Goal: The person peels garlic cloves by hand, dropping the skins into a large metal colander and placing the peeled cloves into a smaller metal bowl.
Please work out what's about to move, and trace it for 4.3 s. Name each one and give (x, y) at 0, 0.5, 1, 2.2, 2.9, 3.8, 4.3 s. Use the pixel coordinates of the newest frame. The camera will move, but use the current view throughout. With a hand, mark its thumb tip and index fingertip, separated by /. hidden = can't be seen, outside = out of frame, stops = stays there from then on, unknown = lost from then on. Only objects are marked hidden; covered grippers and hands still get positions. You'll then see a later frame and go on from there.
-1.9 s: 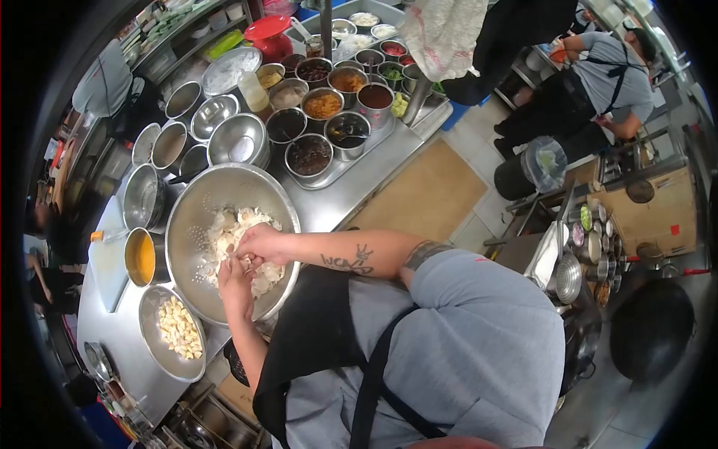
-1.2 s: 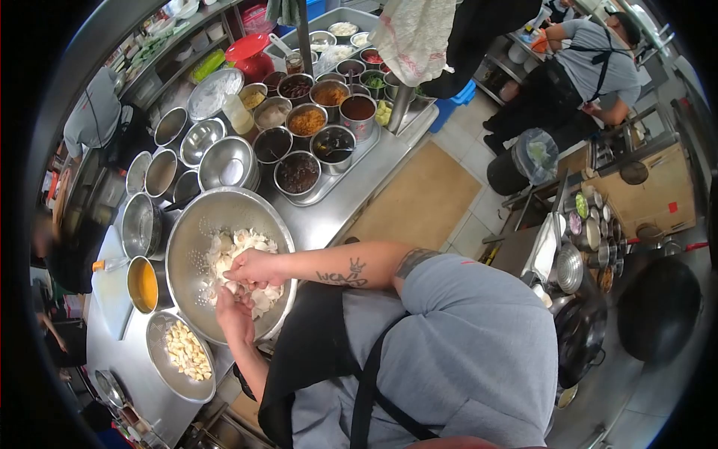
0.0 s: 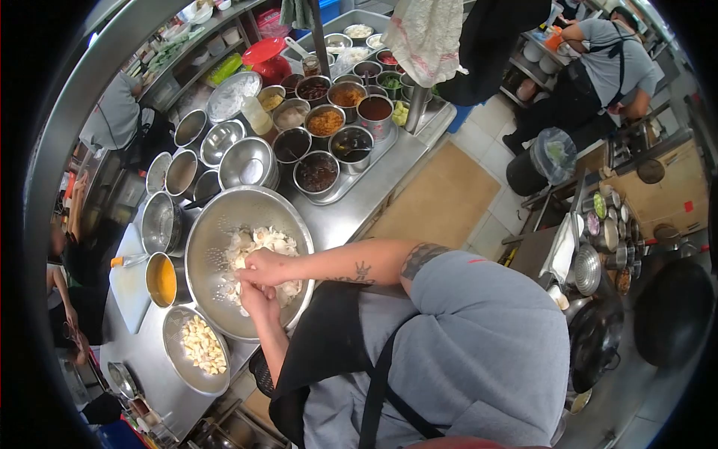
left hand: (238, 272)/(252, 272) (230, 272)/(241, 267) (235, 281)/(240, 281) (259, 271)/(255, 261) (230, 282)/(234, 272) (201, 308)/(186, 305) (256, 284)/(248, 270)
right hand: (240, 274)/(255, 279) (244, 261)/(243, 266) (242, 253)/(246, 264) (248, 263)/(254, 267) (223, 289)/(230, 292) (277, 270)/(253, 246) (269, 265)/(253, 251)

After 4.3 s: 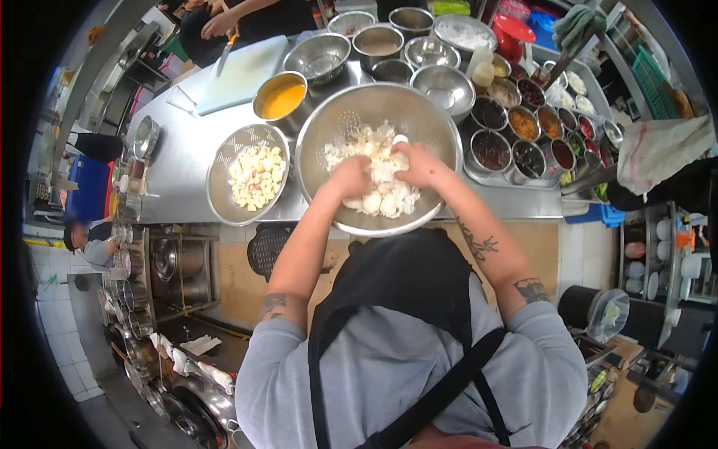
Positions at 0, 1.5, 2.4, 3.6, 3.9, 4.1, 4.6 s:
white garlic bulb: (401, 143) (382, 171) (387, 166) (377, 168) (377, 163) (380, 164) (382, 170)
left hand: (368, 176)/(371, 160) (380, 166)/(388, 165) (378, 163)/(384, 162) (368, 161)/(378, 157) (363, 161)/(374, 153) (370, 163)/(376, 154) (372, 165)/(373, 157)
right hand: (399, 175)/(395, 152) (384, 181)/(382, 164) (382, 173)/(391, 162) (384, 172)/(384, 162) (388, 165)/(387, 159) (386, 168)/(387, 160) (392, 176)/(388, 175)

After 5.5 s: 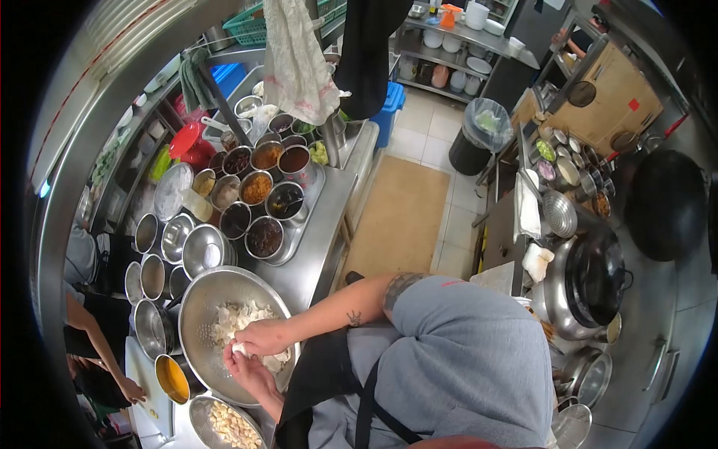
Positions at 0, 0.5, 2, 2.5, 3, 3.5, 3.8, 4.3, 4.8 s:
white garlic bulb: (239, 349) (245, 351) (233, 358) (240, 359) (243, 359) (237, 356) (240, 355) (239, 355) (242, 365)
left hand: (232, 354)/(230, 344) (237, 350)/(239, 346) (229, 358)/(234, 352) (240, 361)/(241, 357) (237, 364)/(238, 357) (225, 359)/(233, 348) (233, 356)/(244, 354) (233, 363)/(234, 351) (236, 364)/(240, 355)
right hand: (248, 350)/(243, 344) (251, 354)/(265, 350) (250, 359)/(256, 356) (253, 361)/(257, 361) (239, 352)/(245, 349) (238, 360)/(244, 351) (249, 359)/(251, 353) (241, 352)/(241, 349) (247, 360)/(248, 356)

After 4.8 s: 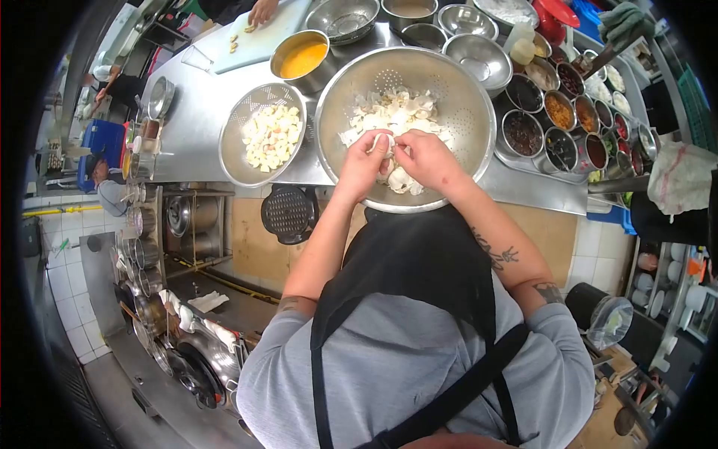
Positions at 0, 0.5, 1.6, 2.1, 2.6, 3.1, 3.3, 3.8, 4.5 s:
left hand: (385, 136)/(393, 136) (387, 134)/(398, 137) (398, 153)/(398, 137) (405, 159)/(398, 142) (400, 155)/(391, 140) stops
right hand: (397, 150)/(400, 148) (405, 144)/(407, 146) (406, 151)/(407, 144) (414, 146)/(414, 146) (409, 152)/(408, 150) (408, 153)/(410, 154) (407, 155)/(414, 153) (425, 144)/(421, 140) (406, 153)/(407, 146)

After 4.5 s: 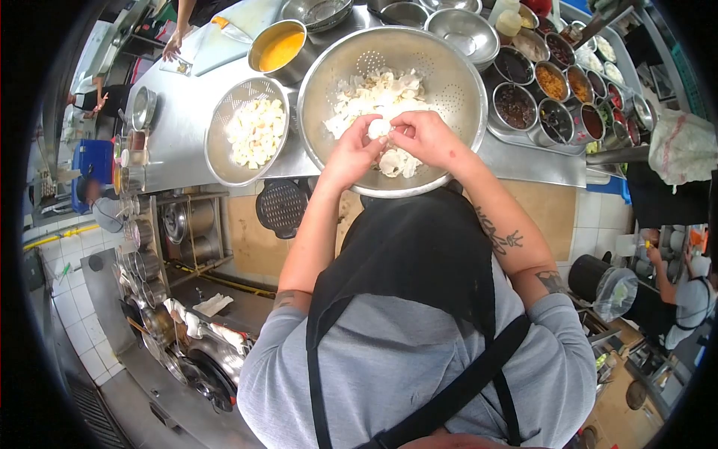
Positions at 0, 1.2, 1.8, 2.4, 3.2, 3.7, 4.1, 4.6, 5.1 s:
white garlic bulb: (379, 129) (390, 118) (385, 118) (385, 123) (375, 124) (378, 118) (385, 124) (382, 129) (382, 130)
left hand: (386, 140)/(385, 123) (387, 119)/(390, 112) (378, 114)/(382, 114) (384, 121)/(381, 120) (355, 109)/(375, 114) (364, 112)/(377, 113) (374, 114)/(384, 122) (370, 112)/(378, 124) (387, 117)/(388, 125)
right hand: (394, 135)/(394, 127) (397, 119)/(393, 114) (393, 121)/(392, 113) (387, 132)/(379, 121) (397, 133)/(395, 124) (383, 125)/(383, 118) (389, 132)/(383, 134) (393, 133)/(384, 136) (390, 137)/(383, 143)

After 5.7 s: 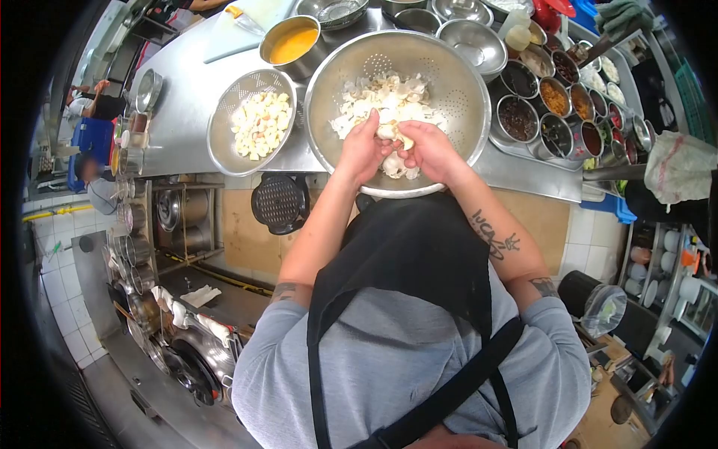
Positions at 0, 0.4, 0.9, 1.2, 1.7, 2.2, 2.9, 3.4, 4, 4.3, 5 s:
white garlic bulb: (387, 131) (390, 133) (382, 134) (387, 136) (389, 139) hidden hidden (385, 127) hidden hidden (380, 118)
left hand: (374, 112)/(391, 118) (377, 114)/(391, 120) (363, 111)/(383, 115) (371, 111)/(386, 117) (381, 113)/(388, 128) (394, 125)/(391, 138) (385, 120)/(383, 131) (379, 117)/(386, 121) (392, 125)/(393, 130) (395, 130)/(395, 133) (377, 115)/(376, 111)
right hand: (401, 128)/(393, 133) (407, 138)/(397, 132) (405, 129)/(396, 131) (397, 132)/(394, 134) (395, 132)/(390, 141) (395, 139)/(392, 151) (387, 134)/(386, 144) (388, 125)/(388, 127) (400, 132)/(392, 143) (398, 136)/(394, 149) (398, 107)/(385, 109)

